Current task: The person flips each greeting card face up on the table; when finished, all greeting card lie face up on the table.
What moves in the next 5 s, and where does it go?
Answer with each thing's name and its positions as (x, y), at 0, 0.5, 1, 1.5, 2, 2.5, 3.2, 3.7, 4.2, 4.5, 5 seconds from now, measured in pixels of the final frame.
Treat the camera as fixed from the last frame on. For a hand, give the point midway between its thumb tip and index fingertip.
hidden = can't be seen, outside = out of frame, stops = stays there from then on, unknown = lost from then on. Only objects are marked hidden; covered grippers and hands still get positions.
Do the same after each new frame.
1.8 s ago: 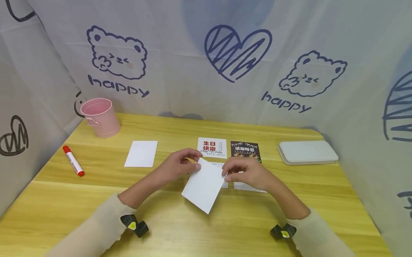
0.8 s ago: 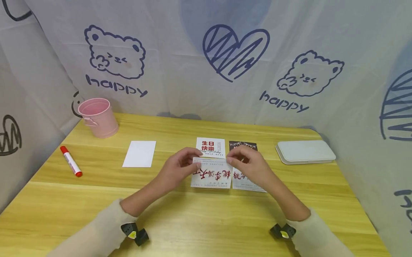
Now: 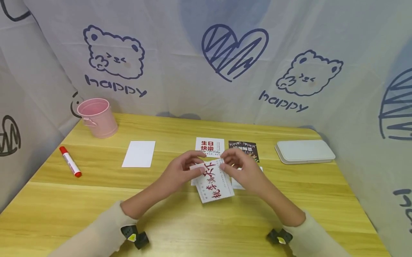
white greeting card with red calligraphy: (213, 181) (209, 182) (211, 172) (186, 153) (179, 144) (176, 143) stops
left hand: (204, 161) (204, 168) (197, 166) (175, 141) (169, 132) (167, 134) (161, 131) (137, 139) stops
right hand: (218, 161) (214, 163) (219, 159) (198, 142) (189, 135) (187, 136) (183, 134) (157, 139) (153, 143) stops

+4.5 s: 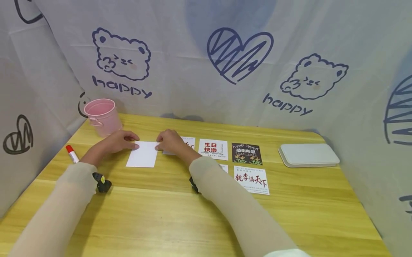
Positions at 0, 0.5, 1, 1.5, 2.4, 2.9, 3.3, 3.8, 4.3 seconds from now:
white greeting card with red calligraphy: (143, 154) (143, 153) (143, 152) (167, 166) (210, 184) (215, 161) (219, 167) (218, 192) (220, 166)
left hand: (141, 143) (141, 142) (140, 137) (162, 149) (207, 162) (208, 156) (207, 156) (215, 158) (210, 154)
right hand: (157, 144) (158, 143) (158, 140) (181, 151) (224, 173) (229, 162) (232, 157) (215, 167) (231, 153)

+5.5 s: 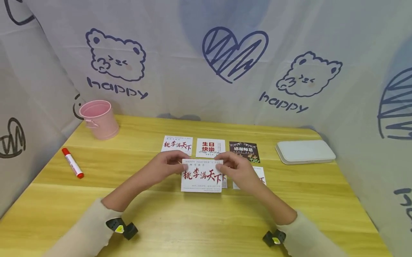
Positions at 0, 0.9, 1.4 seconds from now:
white greeting card with red calligraphy: (202, 176) (173, 171) (172, 170)
left hand: (189, 162) (162, 158) (162, 158)
right hand: (213, 161) (186, 160) (186, 161)

